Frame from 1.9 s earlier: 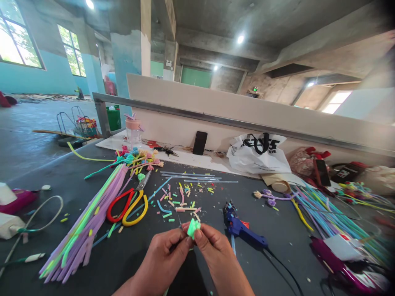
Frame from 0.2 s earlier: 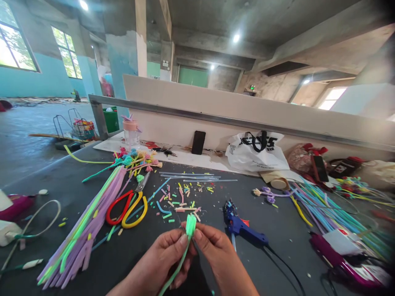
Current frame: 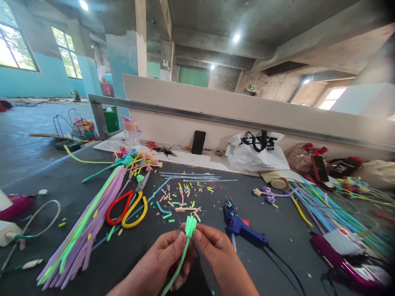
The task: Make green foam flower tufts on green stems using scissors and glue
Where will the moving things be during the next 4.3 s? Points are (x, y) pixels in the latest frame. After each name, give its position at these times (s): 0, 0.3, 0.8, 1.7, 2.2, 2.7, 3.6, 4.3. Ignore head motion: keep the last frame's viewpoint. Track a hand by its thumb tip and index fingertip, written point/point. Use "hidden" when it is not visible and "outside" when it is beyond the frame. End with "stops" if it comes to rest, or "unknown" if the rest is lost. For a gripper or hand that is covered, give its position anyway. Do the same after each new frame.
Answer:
green stem with flower tuft: (190, 229) (189, 230) (189, 232) (180, 219) (179, 221) (175, 219) stops
blue hot glue gun: (238, 225) (238, 225) (238, 225) (238, 225) (238, 225) (238, 225) (237, 225) (231, 238)
left hand: (186, 231)/(192, 255) (187, 233)/(193, 260) (187, 235)/(194, 259) (177, 234)/(174, 242) (182, 235)/(177, 247) (179, 228)/(175, 239) (175, 227)/(173, 232) (178, 229)/(172, 236)
right hand: (191, 231)/(181, 229) (190, 233)/(181, 242) (190, 232)/(187, 253) (202, 222)/(192, 221) (196, 254)/(187, 247) (198, 250)/(187, 247) (252, 238)/(238, 217) (215, 242)/(215, 240)

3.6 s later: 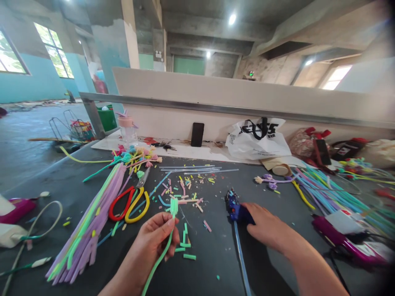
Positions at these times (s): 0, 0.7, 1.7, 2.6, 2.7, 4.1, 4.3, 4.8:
green stem with flower tuft: (174, 210) (176, 212) (176, 213) (176, 214) (175, 213) (178, 215) (180, 216) (190, 229)
blue hot glue gun: (239, 213) (233, 225) (217, 236) (218, 238) (217, 240) (236, 213) stops
left hand: (177, 219)/(176, 224) (179, 221)/(174, 227) (181, 224)/(175, 229) (181, 225)/(176, 231) (180, 224)/(175, 230) (181, 226)/(178, 232) (182, 227)/(178, 232) (192, 241)/(186, 246)
right hand: (255, 225)/(241, 205) (218, 231)/(218, 229) (210, 241)/(215, 252) (215, 248)/(219, 254) (215, 251)/(218, 256) (196, 251)/(190, 257) (205, 243)/(197, 243) (205, 230)/(209, 232)

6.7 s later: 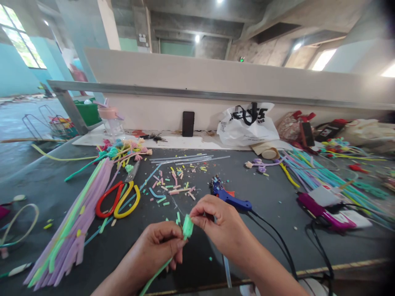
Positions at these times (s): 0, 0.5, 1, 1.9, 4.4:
green stem with flower tuft: (188, 229) (183, 223) (183, 225) (177, 214) (156, 203)
left hand: (188, 240)/(181, 252) (185, 233)/(177, 239) (186, 235)/(179, 241) (174, 227)/(171, 237) (160, 209)/(156, 224)
right hand: (195, 217)/(191, 221) (193, 215)/(188, 206) (191, 220)/(187, 213) (211, 195)/(204, 193) unknown

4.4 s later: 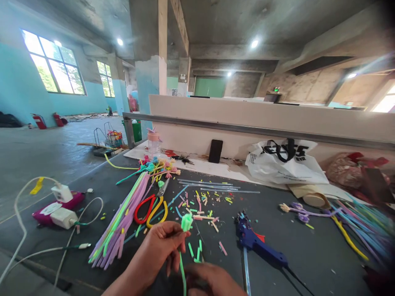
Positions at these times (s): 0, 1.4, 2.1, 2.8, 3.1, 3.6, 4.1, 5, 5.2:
blue hot glue gun: (252, 240) hidden (234, 258) (225, 260) (223, 261) (222, 261) (221, 260) (243, 236) (246, 238)
left hand: (190, 232)/(184, 245) (181, 238)/(183, 246) (185, 238)/(181, 251) (181, 239)/(184, 248) (182, 239)/(185, 248) (182, 240)/(185, 249) (183, 239)/(182, 255) (185, 233)/(181, 246) (185, 233)/(181, 247)

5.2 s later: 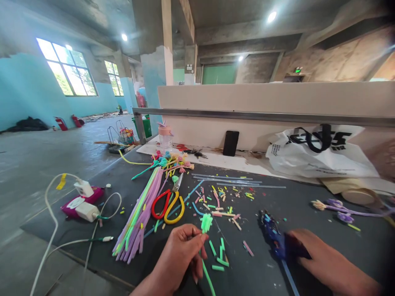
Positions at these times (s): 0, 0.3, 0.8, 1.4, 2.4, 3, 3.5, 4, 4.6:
green stem with flower tuft: (206, 224) (207, 226) (209, 228) (208, 228) (224, 251) (222, 248) (222, 248) (225, 252) (225, 255)
blue hot glue gun: (279, 241) (296, 255) stops
short green foam piece: hidden hidden hidden hidden (240, 250) (240, 243) (237, 253) (234, 258) (230, 257)
left hand: (208, 233)/(204, 248) (209, 234)/(205, 248) (211, 235)/(205, 251) (211, 237)/(205, 253) (216, 258)/(215, 275) (215, 256)/(213, 273) (216, 256)/(215, 272) (216, 259)/(217, 276) (215, 260)/(213, 280)
right hand: (304, 256)/(283, 238) (277, 240)/(266, 231) (247, 257)/(239, 264) (242, 250)/(234, 255) (253, 252)/(250, 261) (251, 253)/(241, 247) (251, 251)/(244, 258) (249, 256)/(246, 268) (249, 265)/(238, 271)

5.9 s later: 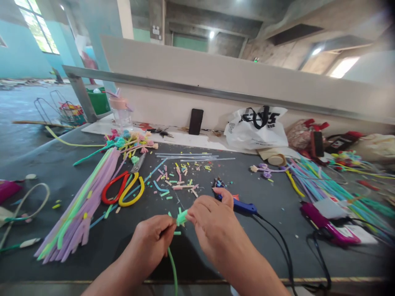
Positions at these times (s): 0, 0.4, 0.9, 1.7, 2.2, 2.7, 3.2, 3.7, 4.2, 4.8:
green stem with flower tuft: (181, 219) (176, 210) (177, 208) (179, 212) (172, 192) (218, 160) (210, 172) (206, 172) (210, 172) (225, 187)
left hand: (173, 226)/(173, 241) (171, 220)/(168, 234) (170, 224)/(168, 234) (169, 225)/(169, 238) (174, 199)/(173, 209) (219, 169)/(215, 179) (214, 180)/(213, 186) (210, 182)/(210, 184) (214, 183)/(212, 184) (226, 195)/(222, 198)
right hand: (194, 212)/(191, 223) (197, 203)/(199, 189) (173, 215)/(181, 194) (176, 212)/(178, 196) (203, 196)/(194, 201) unknown

